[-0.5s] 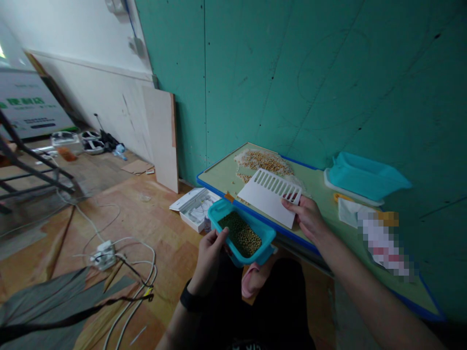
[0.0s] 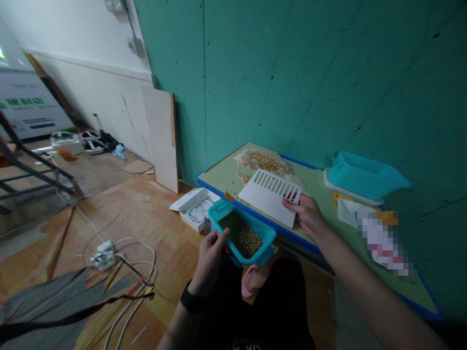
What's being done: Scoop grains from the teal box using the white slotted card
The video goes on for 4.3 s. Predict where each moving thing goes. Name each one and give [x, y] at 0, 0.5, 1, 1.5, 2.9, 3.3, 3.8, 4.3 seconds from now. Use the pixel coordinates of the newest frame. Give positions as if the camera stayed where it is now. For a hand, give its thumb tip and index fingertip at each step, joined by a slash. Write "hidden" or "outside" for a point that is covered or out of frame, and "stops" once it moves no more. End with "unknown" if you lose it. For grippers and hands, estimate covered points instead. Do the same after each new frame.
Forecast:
white slotted card: [269, 196] [268, 197] [272, 196] [269, 201] [276, 199] [275, 201] [294, 198] [290, 201]
right hand: [280, 200]/[282, 197] [279, 201]/[280, 197] [281, 202]/[282, 200] [279, 207]/[280, 206] [288, 203]/[288, 200] [288, 206]/[288, 202] [305, 203]/[306, 199] [302, 206]/[303, 203]

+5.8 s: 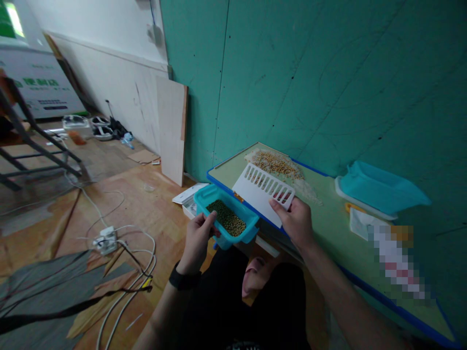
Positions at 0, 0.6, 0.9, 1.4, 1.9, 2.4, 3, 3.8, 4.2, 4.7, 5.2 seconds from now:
teal plastic box with grains: [226, 217] [226, 216] [226, 215] [225, 215] [235, 223] [237, 223] [235, 223] [236, 235] [246, 242] [255, 255] [252, 252]
white slotted card: [263, 193] [276, 185] [267, 178] [257, 186] [291, 194] [285, 197] [281, 199] [233, 201] [250, 202] [291, 218] [320, 201]
left hand: [219, 212]/[214, 225] [218, 211]/[214, 223] [218, 210]/[214, 221] [217, 209]/[212, 221] [225, 217]/[220, 230] [227, 216]/[221, 230] [226, 216]/[221, 228] [231, 224]/[226, 237] [232, 233]/[227, 248] [240, 243]/[232, 256] [237, 242]/[230, 255]
right hand: [270, 199]/[272, 200] [282, 190]/[285, 192] [274, 185]/[275, 186] [266, 192]/[266, 191] [298, 201]/[300, 200] [294, 204]/[295, 203] [290, 207]/[290, 206] [254, 222]/[239, 206] [274, 222]/[258, 206] [321, 242]/[299, 222] [336, 219]/[330, 211]

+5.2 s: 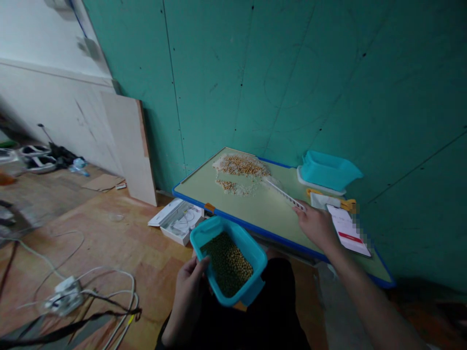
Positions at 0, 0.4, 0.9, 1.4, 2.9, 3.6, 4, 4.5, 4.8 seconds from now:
teal plastic box with grains: [228, 261] [222, 252] [222, 244] [227, 246] [226, 242] [228, 243] [227, 243] [227, 243] [221, 243]
white slotted card: [283, 193] [278, 174] [274, 175] [273, 175] [251, 174] [249, 176] [248, 178] [245, 179] [243, 179]
left hand: [211, 255]/[207, 270] [210, 251]/[209, 260] [211, 248]/[210, 260] [218, 251]/[214, 264] [217, 242]/[213, 254] [218, 247]/[215, 261] unknown
right hand: [298, 207]/[293, 201] [284, 180]/[287, 178] [279, 183]/[280, 181] [278, 181]/[280, 179] [258, 178]/[259, 177] [257, 179]/[256, 177] [254, 180]/[255, 177] [252, 183]/[252, 179] [250, 183]/[251, 180]

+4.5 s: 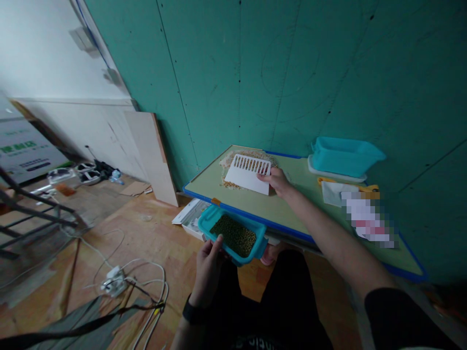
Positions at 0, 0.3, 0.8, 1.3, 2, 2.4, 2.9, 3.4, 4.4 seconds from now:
teal plastic box with grains: [232, 234] [226, 234] [208, 225] [207, 225] [207, 224] [214, 225] stops
white slotted card: [248, 173] [246, 173] [241, 174] [238, 177] [228, 185] [241, 173] [241, 175] [238, 178] [234, 180]
left hand: [222, 236]/[221, 251] [215, 235]/[215, 243] [194, 222]/[192, 233] [193, 221]/[190, 231] [193, 220]/[191, 230] [200, 222]/[198, 233] [206, 225]/[205, 236] stops
right hand: [255, 176]/[257, 173] [253, 177]/[255, 173] [247, 177]/[249, 174] [244, 180]/[246, 177] [235, 190]/[237, 187] [247, 177]/[249, 174] [247, 178]/[250, 176] [245, 181]/[246, 178] [240, 185]/[242, 180]

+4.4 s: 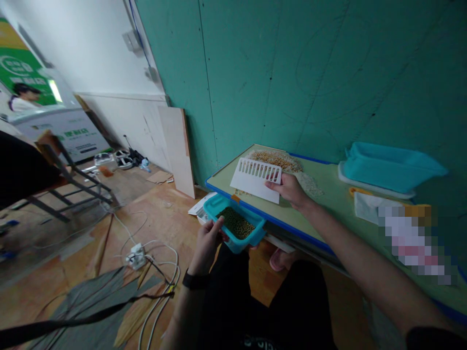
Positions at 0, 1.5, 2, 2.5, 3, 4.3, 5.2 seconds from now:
white slotted card: [256, 179] [406, 182] [335, 179] [273, 184] [272, 187] [265, 183] [253, 184]
right hand: [263, 184]/[264, 180] [410, 193]/[424, 193] [349, 187]/[352, 183] [281, 184]/[286, 183] [280, 189]/[285, 186] [272, 186]/[276, 185] [260, 186]/[265, 185]

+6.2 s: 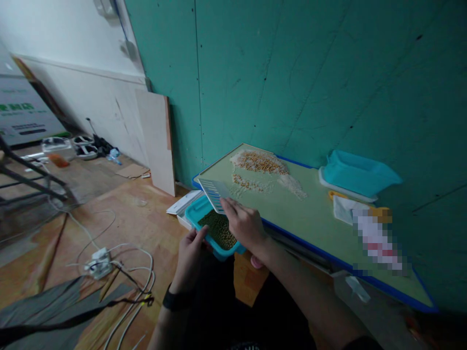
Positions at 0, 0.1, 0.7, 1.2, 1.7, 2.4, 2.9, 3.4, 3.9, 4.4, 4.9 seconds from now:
teal plastic box with grains: [215, 229] [216, 229] [220, 227] [219, 227] [221, 228] [221, 227] [222, 229] [229, 228] stops
white slotted card: [215, 195] [220, 198] [272, 209] [284, 201] [270, 181] [296, 182] [268, 175] [265, 177] stops
left hand: [209, 226]/[207, 237] [209, 226]/[207, 238] [210, 226]/[208, 238] [210, 227]/[208, 239] [211, 228]/[210, 238] [213, 228]/[211, 240] [213, 231]/[212, 243] [225, 230]/[222, 244] [224, 230]/[222, 242] [222, 231]/[221, 243] [223, 230]/[222, 240]
right hand: [232, 212]/[219, 200] [239, 215]/[225, 202] [295, 229]/[280, 217] [292, 215]/[290, 215] [276, 190]/[278, 197] [302, 187]/[302, 186] [276, 176]/[279, 175] [273, 178]/[275, 177] stops

